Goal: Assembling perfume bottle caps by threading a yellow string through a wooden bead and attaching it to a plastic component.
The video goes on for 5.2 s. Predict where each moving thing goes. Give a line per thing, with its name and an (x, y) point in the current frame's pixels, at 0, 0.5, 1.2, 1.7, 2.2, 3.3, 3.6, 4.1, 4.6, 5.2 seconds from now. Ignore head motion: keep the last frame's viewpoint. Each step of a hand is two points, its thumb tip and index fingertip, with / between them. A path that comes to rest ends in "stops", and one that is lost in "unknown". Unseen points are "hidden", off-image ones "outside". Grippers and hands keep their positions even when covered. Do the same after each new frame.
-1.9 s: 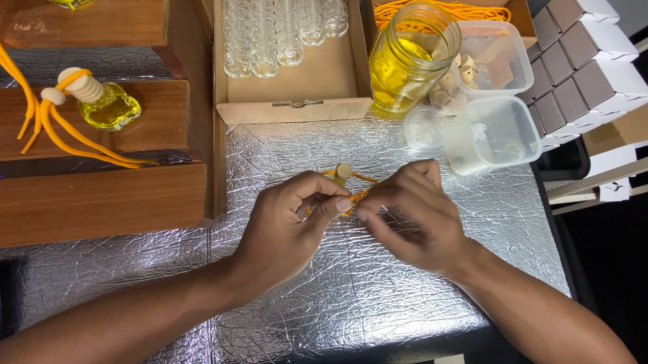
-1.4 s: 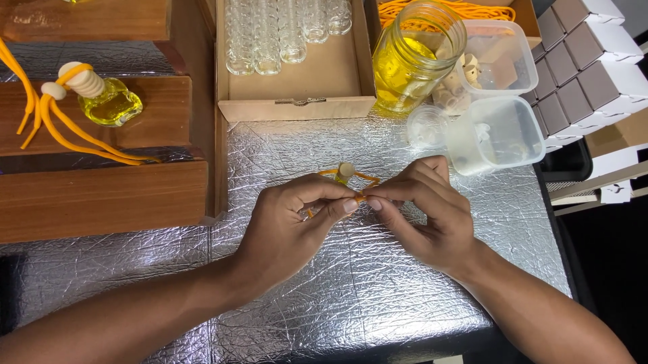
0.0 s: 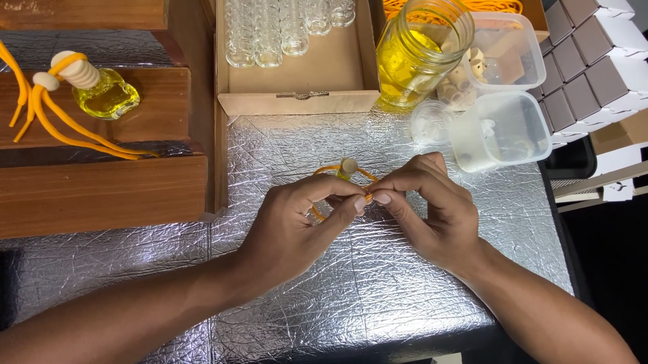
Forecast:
yellow-orange string: (368, 196) (366, 191) (368, 190) (369, 202) (368, 195) (375, 187) (380, 178) (376, 176) (371, 185) (370, 192)
left hand: (361, 206)/(367, 204) (356, 205)/(361, 207) (361, 204)/(361, 206) (365, 213)/(373, 206) (360, 209)/(368, 209) (370, 216)/(377, 202) (370, 219)/(379, 206) (367, 219)/(375, 208) (366, 233)/(373, 222) (364, 238)/(370, 226)
right hand: (376, 199)/(376, 193) (379, 196)/(376, 185) (380, 200)/(377, 187) (378, 202)/(374, 196) (380, 206)/(373, 195) (382, 201)/(382, 197) (380, 207)/(385, 202) (458, 171)/(462, 164) (520, 55)/(524, 45) (481, 58)/(486, 56)

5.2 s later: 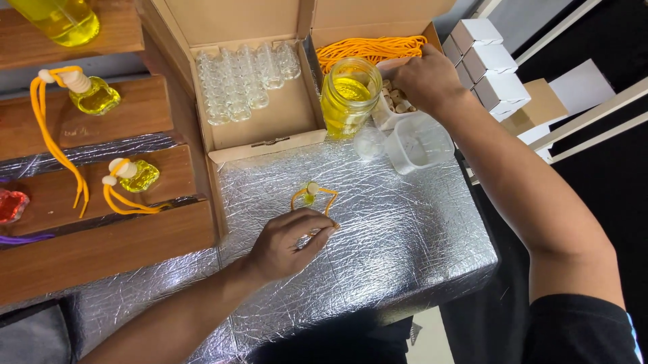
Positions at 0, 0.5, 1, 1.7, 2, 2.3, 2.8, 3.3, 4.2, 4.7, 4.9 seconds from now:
small wooden bead: hidden hidden (412, 155) (363, 177) (340, 188) (328, 193) (325, 195) stops
left hand: (331, 235)/(334, 226) (331, 236)/(334, 227) (327, 225)/(334, 224) (327, 217)/(331, 215) (325, 217)/(327, 214) (318, 211)/(324, 211) (319, 208)/(323, 210) (316, 209)/(321, 210) (315, 206)/(323, 205) (313, 204)/(321, 200) (312, 202)/(319, 198)
right hand: (403, 84)/(407, 82) (410, 85)/(397, 83) (412, 159)/(410, 149) (364, 182)/(361, 172) (349, 194)/(341, 184) (335, 196)/(325, 196) (332, 196)/(321, 194) (329, 199)/(321, 188) stops

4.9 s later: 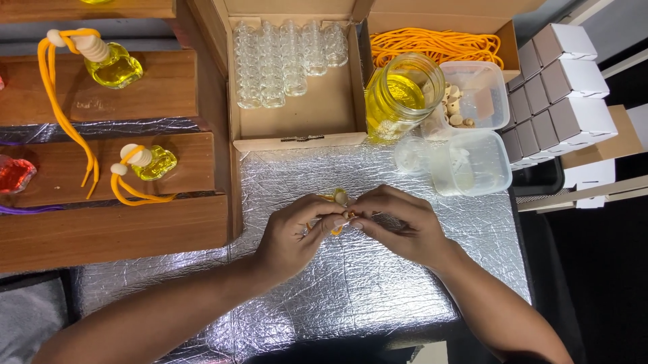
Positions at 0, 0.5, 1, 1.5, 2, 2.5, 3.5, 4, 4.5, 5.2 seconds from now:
yellow-orange string: (342, 222) (342, 222) (352, 205) (361, 217) (371, 212) (393, 210) (374, 254) (370, 250) (369, 255) (347, 265)
left hand: (336, 218)/(344, 215) (337, 218)/(345, 214) (340, 222)/(347, 215) (344, 228)/(349, 224) (345, 226)/(353, 221) (345, 222)/(349, 216) (342, 216)/(340, 207) (332, 214)/(331, 213) (335, 224)/(332, 233) (335, 217)/(332, 221)
right hand: (355, 221)/(347, 207) (354, 219)/(346, 208) (354, 219)/(345, 216) (379, 208)/(373, 205) (402, 197)/(395, 197) (451, 198)/(443, 197) (457, 225)/(422, 253) (358, 213)/(351, 213) (350, 216)/(349, 224) (351, 215)/(343, 212)

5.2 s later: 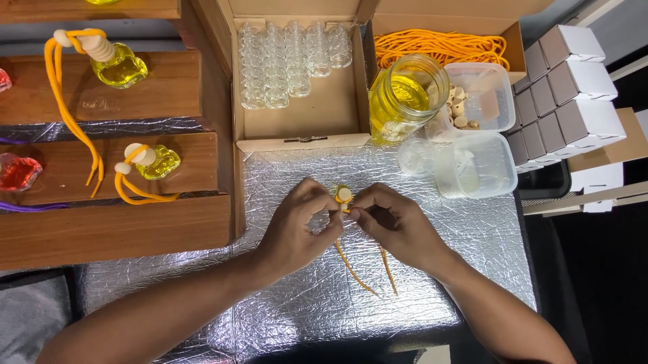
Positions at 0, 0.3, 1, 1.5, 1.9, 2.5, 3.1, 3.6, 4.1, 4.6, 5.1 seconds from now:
small yellow perfume bottle with wooden cap: (343, 195) (344, 194) (344, 206) (336, 207) (334, 209) (335, 209) (340, 206) (338, 209) (337, 200) (343, 197) (343, 197)
yellow-orange string: (349, 265) (349, 264) (362, 260) (349, 213) (389, 261) (390, 263) (392, 259) (389, 261) (381, 262) (377, 259) (364, 249)
left hand: (338, 217)/(335, 221) (336, 217)/(330, 221) (342, 215)/(349, 199) (339, 215)/(348, 202) (336, 215)/(347, 205) (337, 214)/(350, 204) (338, 215)/(347, 203) (334, 212)/(351, 208) (328, 202)/(345, 190) (343, 223)/(335, 227) (339, 212)/(339, 215)
right hand: (354, 215)/(346, 212) (350, 213)/(349, 212) (356, 211)/(353, 212) (357, 218)/(350, 223) (359, 218)/(354, 227) (352, 213)/(345, 219) (361, 211)/(349, 220) (356, 214)/(347, 221) (358, 204)/(343, 221) (350, 226)/(335, 223) (346, 214)/(341, 216)

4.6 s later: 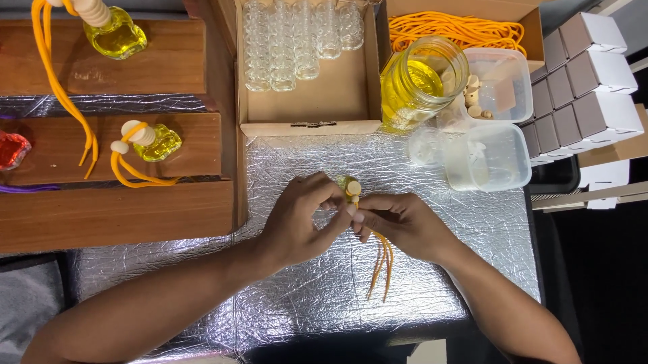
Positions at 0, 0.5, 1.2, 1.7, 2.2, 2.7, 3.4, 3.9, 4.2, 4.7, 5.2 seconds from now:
small yellow perfume bottle with wooden cap: (349, 187) (349, 187) (349, 187) (357, 189) (358, 193) (353, 194) (356, 193) (355, 181) (358, 177) stops
yellow-orange string: (385, 251) (372, 240) (361, 234) (353, 245) (324, 191) (317, 197) (319, 199) (328, 176) (312, 161) stops
small wooden bead: (354, 199) (354, 193) (346, 194) (350, 195) (349, 192) (342, 193) (347, 193) (349, 179) (353, 176) (348, 179) (351, 173)
left hand: (350, 213)/(342, 216) (346, 201)/(346, 205) (340, 198)/(340, 201) (350, 201)/(346, 188) (343, 191)/(347, 187) (331, 194)/(335, 196) (344, 199)/(342, 201) (331, 183)/(344, 177) (301, 171)/(300, 146) (330, 203)/(346, 200) (335, 210)/(341, 182)
right hand: (357, 216)/(341, 213) (354, 204)/(349, 205) (378, 188)/(372, 173) (360, 196)/(351, 180) (365, 199)/(352, 183) (355, 202)/(347, 186) (359, 206)/(353, 190) (359, 196)/(355, 179) (361, 186)/(360, 168) (363, 186)/(363, 165) (371, 179)/(369, 169)

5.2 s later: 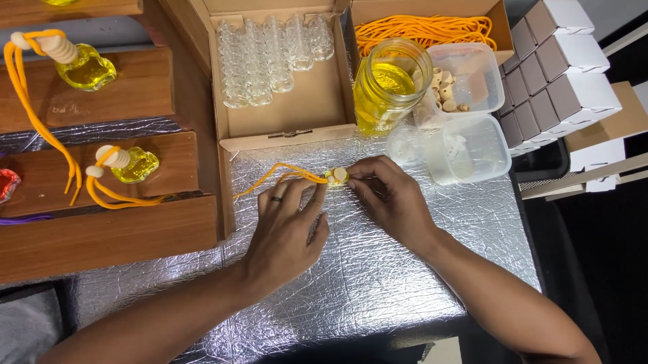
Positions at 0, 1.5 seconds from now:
small yellow perfume bottle with wooden cap: (338, 177) (324, 154)
yellow-orange string: (289, 171) (273, 152)
small wooden bead: (331, 179) (315, 154)
left hand: (320, 216)/(323, 188) (324, 199)/(308, 164)
right hand: (352, 182)/(348, 173) (346, 182)/(336, 160)

